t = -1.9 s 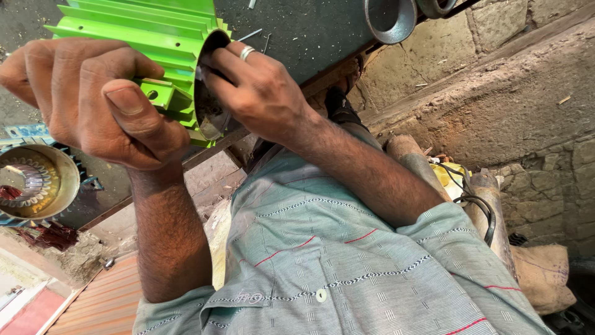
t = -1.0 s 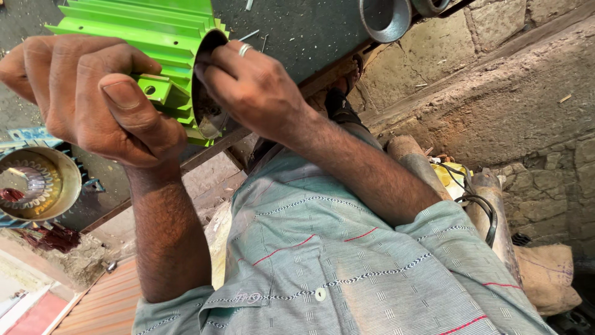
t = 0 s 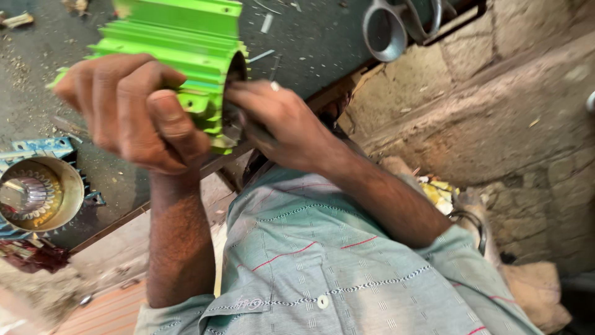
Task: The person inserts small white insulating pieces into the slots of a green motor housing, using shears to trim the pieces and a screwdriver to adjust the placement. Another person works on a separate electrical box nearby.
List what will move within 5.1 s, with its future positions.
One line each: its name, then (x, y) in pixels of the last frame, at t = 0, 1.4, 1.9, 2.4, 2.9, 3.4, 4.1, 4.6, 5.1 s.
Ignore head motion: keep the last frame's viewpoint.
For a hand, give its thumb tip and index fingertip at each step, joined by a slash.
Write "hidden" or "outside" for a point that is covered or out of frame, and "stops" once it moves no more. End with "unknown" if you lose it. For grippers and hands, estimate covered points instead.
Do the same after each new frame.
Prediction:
green finned motor housing: (172, 67) (210, 74) (205, 74) (210, 73) (208, 73) (221, 72) (186, 70) (193, 77) (173, 80)
left hand: (162, 95)/(173, 74) (170, 76)/(177, 71) (174, 73)/(170, 61) (180, 75)/(184, 69) (166, 82)/(172, 60) (176, 88)/(182, 73) (103, 69)/(119, 62) (154, 139)/(144, 120) (116, 106)/(131, 95)
right hand: (241, 118)/(225, 92) (252, 141)/(255, 108) (236, 148)/(249, 99) (239, 145)/(248, 100) (246, 145)/(258, 101) (267, 147)/(270, 117) (258, 143)/(276, 109) (267, 138)/(269, 116) (258, 115)/(248, 64)

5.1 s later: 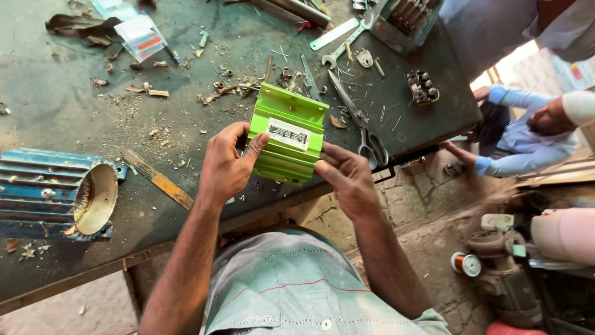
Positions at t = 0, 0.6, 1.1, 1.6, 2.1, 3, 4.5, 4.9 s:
green finned motor housing: (286, 136) (292, 161) (261, 156) (269, 154) (262, 148) (264, 145) (268, 146) (274, 145)
left hand: (268, 134)/(260, 137) (263, 127)/(255, 149) (231, 113)/(232, 134) (245, 106)/(242, 127) (238, 105)/(244, 103) (227, 103)/(229, 106) (235, 104)/(234, 107) (256, 96)/(249, 107)
right hand: (319, 165)/(315, 144) (364, 163)/(323, 154) (361, 182)/(362, 177) (321, 208)/(317, 175) (317, 216)/(312, 175) (302, 157)/(306, 152) (298, 162)/(302, 158) (298, 164)/(297, 156)

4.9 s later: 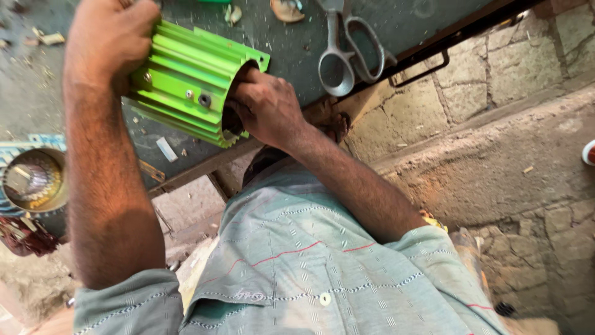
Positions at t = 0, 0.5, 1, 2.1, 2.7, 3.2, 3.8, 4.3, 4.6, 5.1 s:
green finned motor housing: (197, 84) (204, 84) (219, 73) (227, 77) (219, 80) (229, 77) (222, 79) (225, 81) (220, 84) (217, 82)
left hand: (149, 11)/(148, 32) (153, 18)/(155, 42) (123, 42)/(146, 75) (122, 62)/(157, 90) (118, 67)/(153, 94) (115, 67)/(152, 90) (114, 68)/(146, 98) (121, 59)/(142, 97) (121, 65)/(148, 96) (123, 64)/(150, 98)
right hand: (235, 105)/(230, 94) (240, 111)/(238, 101) (222, 115)/(227, 104) (221, 123)/(228, 113) (215, 119)/(223, 107) (227, 120)/(227, 106) (226, 117)/(230, 111) (226, 110)/(231, 101) (217, 113)/(231, 104) (220, 114)/(232, 97)

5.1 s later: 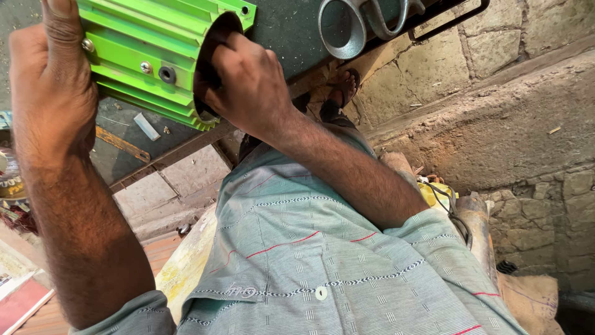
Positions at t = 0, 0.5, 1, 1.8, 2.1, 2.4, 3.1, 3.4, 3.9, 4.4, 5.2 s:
green finned motor housing: (163, 54) (161, 54) (157, 55) (146, 48) stops
large metal shears: (358, 7) (358, 7) (358, 7) (358, 7) (358, 7) (358, 7) (358, 7) (358, 7) outside (310, 123) (141, 302)
small white insulating piece: hidden hidden hidden hidden hidden (12, 25) (239, 172) (170, 169) outside outside outside
left hand: (54, 22)/(110, 65) (54, 22)/(109, 68) (49, 22)/(115, 52) (132, 42)/(139, 31) (93, 30)/(110, 20) outside (237, 203)/(229, 177) (166, 170)/(160, 153) outside outside outside
right hand: (202, 81)/(215, 59) (200, 63)/(216, 56) (199, 70)/(217, 59) (247, 82)/(256, 75) (249, 84)/(256, 79) (253, 112)/(256, 92) (266, 179)/(275, 163) (293, 62)/(302, 41) (311, 17)/(343, 32) (330, 160)/(316, 150) outside/(208, 293)

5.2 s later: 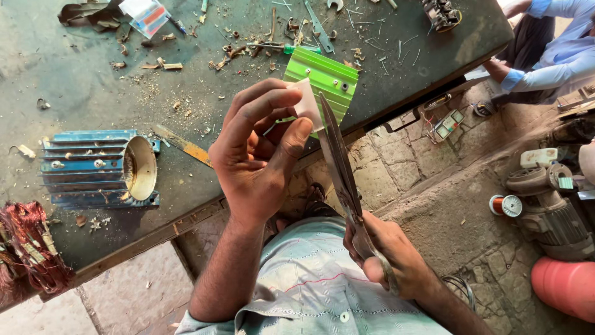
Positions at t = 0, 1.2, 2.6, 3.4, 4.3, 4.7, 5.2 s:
small white insulating piece: (307, 104) (315, 112) (314, 115) (317, 115) (314, 127) (316, 136) (318, 139)
left hand: (306, 126)/(291, 101) (313, 133)/(298, 107) (312, 136)/(298, 111) (315, 137)/(300, 111) (311, 148)/(296, 122) (312, 156)/(299, 132) (313, 158)/(300, 134)
right hand: (377, 270)/(352, 242) (365, 268)/(357, 242) (358, 265)/(358, 244) (357, 262)/(358, 244) (350, 268)/(353, 243) (352, 273)/(352, 244) (357, 274)/(349, 242)

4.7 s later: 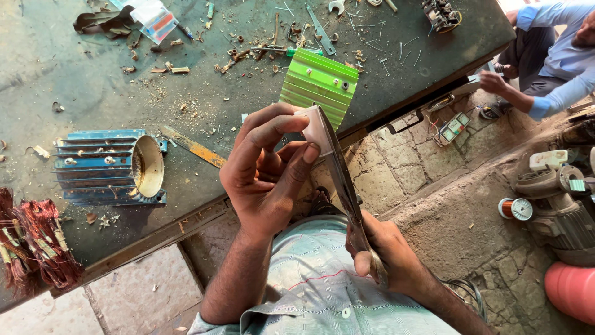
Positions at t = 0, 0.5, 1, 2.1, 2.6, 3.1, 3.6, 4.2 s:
green finned motor housing: (319, 87) (319, 87) (319, 87) (319, 87) (319, 87) (319, 87) (319, 87) (292, 92)
large metal shears: (349, 197) (348, 198) (350, 198) (358, 189) (356, 191) (376, 172) (398, 158) (400, 140)
small white insulating piece: (315, 130) (318, 133) (322, 142) (341, 138) (335, 140) (288, 131) hidden hidden
left hand: (312, 150)/(299, 126) (313, 151)/(299, 128) (317, 158)/(306, 132) (334, 154)/(326, 128) (330, 155)/(321, 130) (281, 142)/(277, 120) (346, 121)/(283, 64) (307, 130)/(258, 57)
right hand: (354, 267)/(355, 241) (358, 268)/(352, 238) (354, 263)/(353, 238) (369, 256)/(360, 231) (361, 250)/(364, 237) (377, 222)/(374, 217) (412, 212)/(407, 208) (421, 186)/(419, 177)

